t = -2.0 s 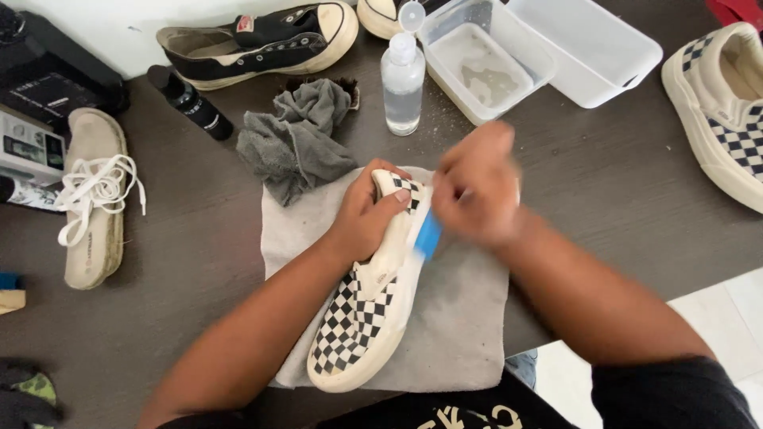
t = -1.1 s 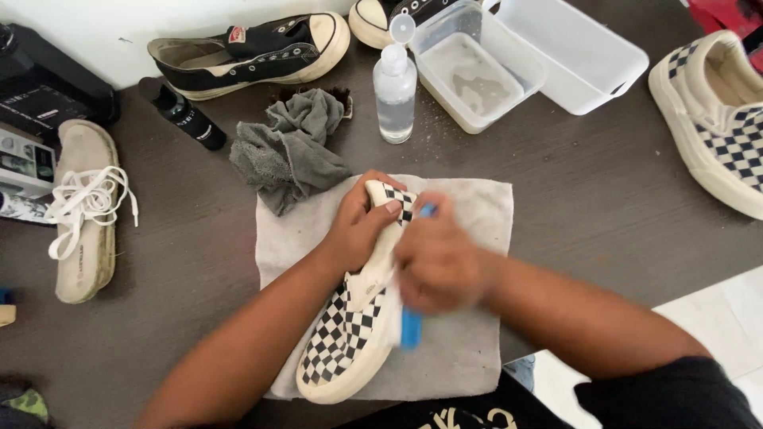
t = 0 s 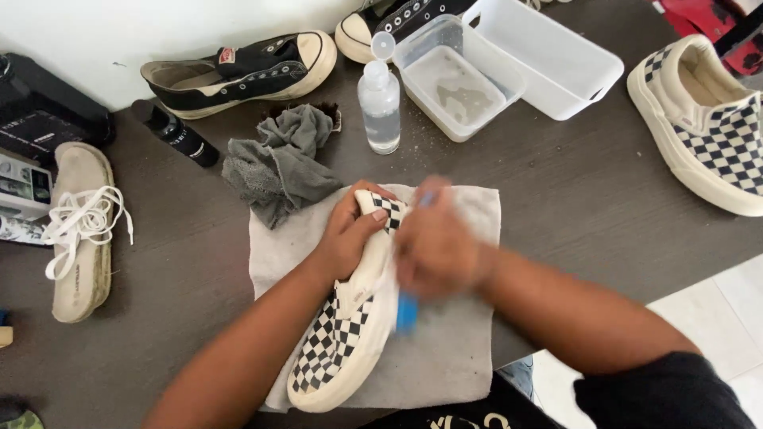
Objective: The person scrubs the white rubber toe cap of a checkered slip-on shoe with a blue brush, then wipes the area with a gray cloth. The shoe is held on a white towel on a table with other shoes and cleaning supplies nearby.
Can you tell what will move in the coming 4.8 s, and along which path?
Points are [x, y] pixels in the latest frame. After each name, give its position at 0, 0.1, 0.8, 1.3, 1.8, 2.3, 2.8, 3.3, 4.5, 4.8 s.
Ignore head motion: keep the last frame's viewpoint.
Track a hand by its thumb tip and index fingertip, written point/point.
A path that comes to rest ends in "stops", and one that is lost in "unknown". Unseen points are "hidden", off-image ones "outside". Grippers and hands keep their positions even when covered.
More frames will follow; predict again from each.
blue and red scrub brush: [408, 303] [428, 230] [425, 242] [418, 254] [405, 322] [424, 229] [403, 289] [404, 314] [420, 250] [405, 307]
right hand: [400, 254]/[415, 262] [426, 194]/[434, 212] [405, 237]/[423, 248] [420, 198]/[436, 221] [389, 261]/[409, 267] [417, 192]/[430, 212] [408, 226]/[417, 237] [401, 269]/[412, 278] [423, 213]/[433, 223] [394, 261]/[418, 270]

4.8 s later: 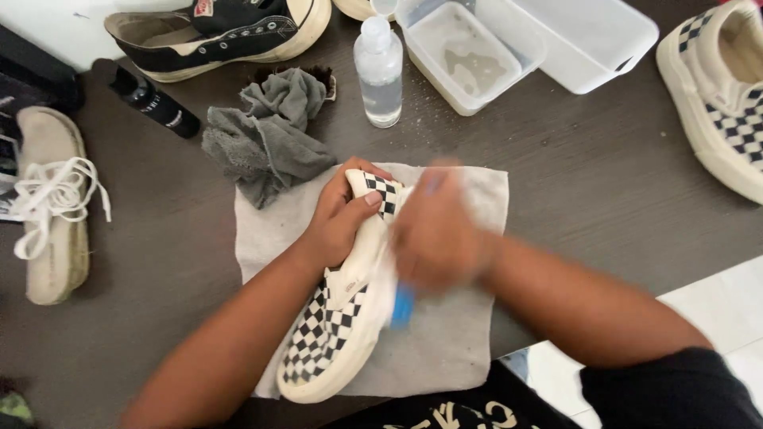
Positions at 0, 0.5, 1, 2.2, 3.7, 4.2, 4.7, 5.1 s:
blue and red scrub brush: [404, 296] [423, 226] [391, 330] [396, 320] [384, 331] [417, 220] [383, 319] [389, 333]
right hand: [393, 245]/[419, 256] [408, 205]/[432, 221] [392, 252]/[416, 258] [390, 269]/[400, 274] [365, 288]/[387, 293] [416, 181]/[430, 202] [369, 273]/[390, 281] [396, 231]/[403, 235]

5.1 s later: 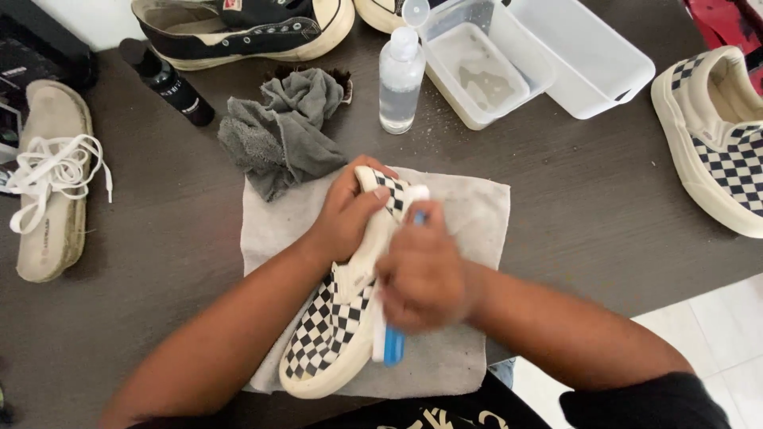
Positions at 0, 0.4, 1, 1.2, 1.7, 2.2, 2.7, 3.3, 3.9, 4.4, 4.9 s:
checkered slip-on shoe: [348, 288] [347, 287] [351, 283] [351, 284] [352, 278] [346, 265] [346, 260] [346, 263] [351, 264] [334, 264] [322, 270]
blue and red scrub brush: [392, 334] [392, 335] [417, 252] [403, 300] [425, 265] [469, 170] [454, 174] [443, 197] stops
gray cloth: [280, 131] [280, 131] [280, 131] [280, 131] [280, 131] [280, 131] [280, 131] [280, 131] [262, 151] [294, 20] [424, 148]
clear flip-top bottle: [401, 82] [401, 82] [401, 82] [401, 82] [401, 82] [401, 82] [401, 82] [401, 82] [401, 82] [401, 82] [412, 68]
left hand: [383, 186]/[390, 178] [381, 185]/[391, 175] [380, 185]/[388, 181] [381, 186]/[389, 181] [369, 176]/[384, 170] [352, 166]/[372, 159] [348, 168]/[362, 155] [352, 164]/[365, 156] [355, 163]/[369, 145] [340, 167]/[363, 155] [316, 172]/[350, 150]
right hand: [408, 233]/[414, 238] [388, 275]/[399, 289] [432, 197]/[446, 216] [409, 257]/[418, 264] [432, 217]/[440, 230] [495, 178]/[488, 175] [482, 183]/[490, 188] [389, 183]/[393, 141] [272, 147]/[246, 126] [370, 6]/outside [436, 112]/[440, 75]

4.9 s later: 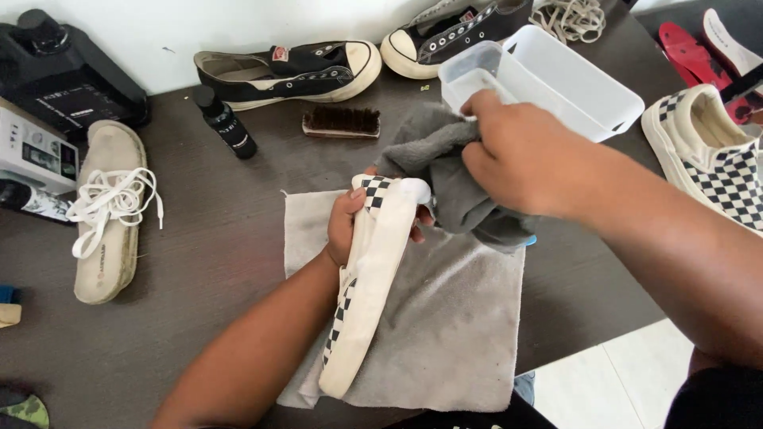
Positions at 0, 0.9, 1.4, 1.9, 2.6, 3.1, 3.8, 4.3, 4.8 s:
checkered slip-on shoe: [371, 281] [374, 281] [373, 281] [372, 283] [380, 293] [388, 297] [391, 302] [388, 303] [383, 307]
gray cloth: [453, 173] [451, 148] [446, 146] [443, 141] [461, 235] [453, 221] [451, 210] [442, 196] [436, 198]
clear flip-top bottle: [443, 106] [471, 81] [458, 79] [452, 74] [419, 129] stops
left hand: [365, 194]/[393, 175] [373, 201]/[403, 186] [372, 199]/[398, 183] [371, 197]/[397, 185] [378, 202]/[407, 192] [398, 206]/[411, 199] [407, 207]/[414, 197] [407, 203]/[413, 202] [396, 202]/[416, 187]
right hand: [475, 141]/[473, 112] [478, 122]/[476, 79] [472, 125]/[469, 67] [479, 122]/[466, 68] [468, 189]/[466, 194] [458, 205]/[442, 174] [461, 201]/[449, 180] [448, 230]/[418, 209] [441, 258]/[412, 235]

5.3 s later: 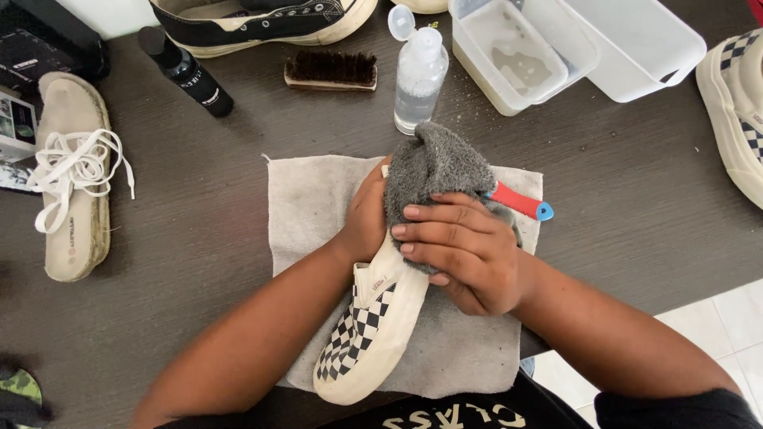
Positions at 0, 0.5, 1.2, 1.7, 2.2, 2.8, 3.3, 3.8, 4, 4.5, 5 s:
checkered slip-on shoe: [374, 293] [367, 297] [376, 291] [360, 307] [388, 266] [382, 284] [376, 286] [389, 265] [384, 275] [373, 285] [366, 285]
gray cloth: [438, 185] [417, 215] [426, 221] [406, 273] [398, 333] [445, 228] [408, 274] [437, 319] [489, 185] [434, 245] [420, 296]
left hand: [389, 173]/[407, 172] [410, 178]/[432, 162] [410, 188]/[422, 173] [399, 174]/[425, 176] [400, 174]/[419, 175] [395, 169]/[413, 168] [395, 172]/[410, 174] [392, 167]/[407, 167] [391, 169]/[409, 165] [388, 165]/[407, 171] [393, 170]/[415, 172]
right hand: [434, 287]/[399, 252] [427, 333]/[390, 305] [416, 290]/[420, 253] [403, 356]/[405, 329] [440, 408]/[427, 384] [520, 188]/[504, 178] [410, 328]/[422, 294] [462, 371]/[464, 329] [475, 211]/[500, 194] [404, 327]/[414, 293] outside/[412, 384]

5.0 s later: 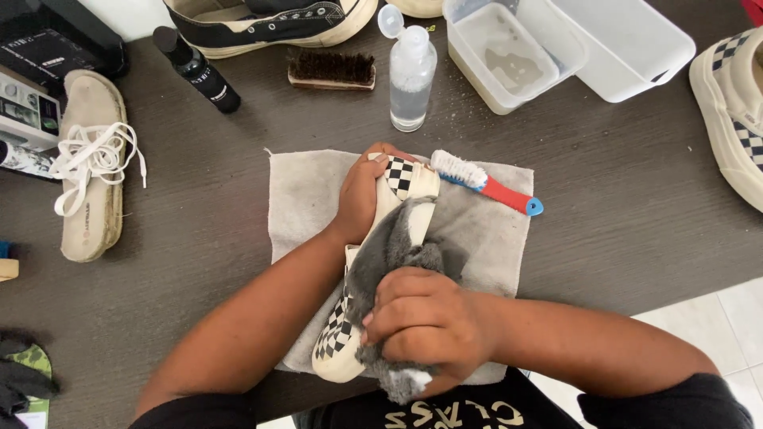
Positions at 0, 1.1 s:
checkered slip-on shoe: [358, 272] [380, 272]
gray cloth: [399, 272] [134, 38]
left hand: [386, 162]/[407, 165] [387, 157]/[410, 149]
right hand: [418, 397]/[390, 355] outside/[127, 55]

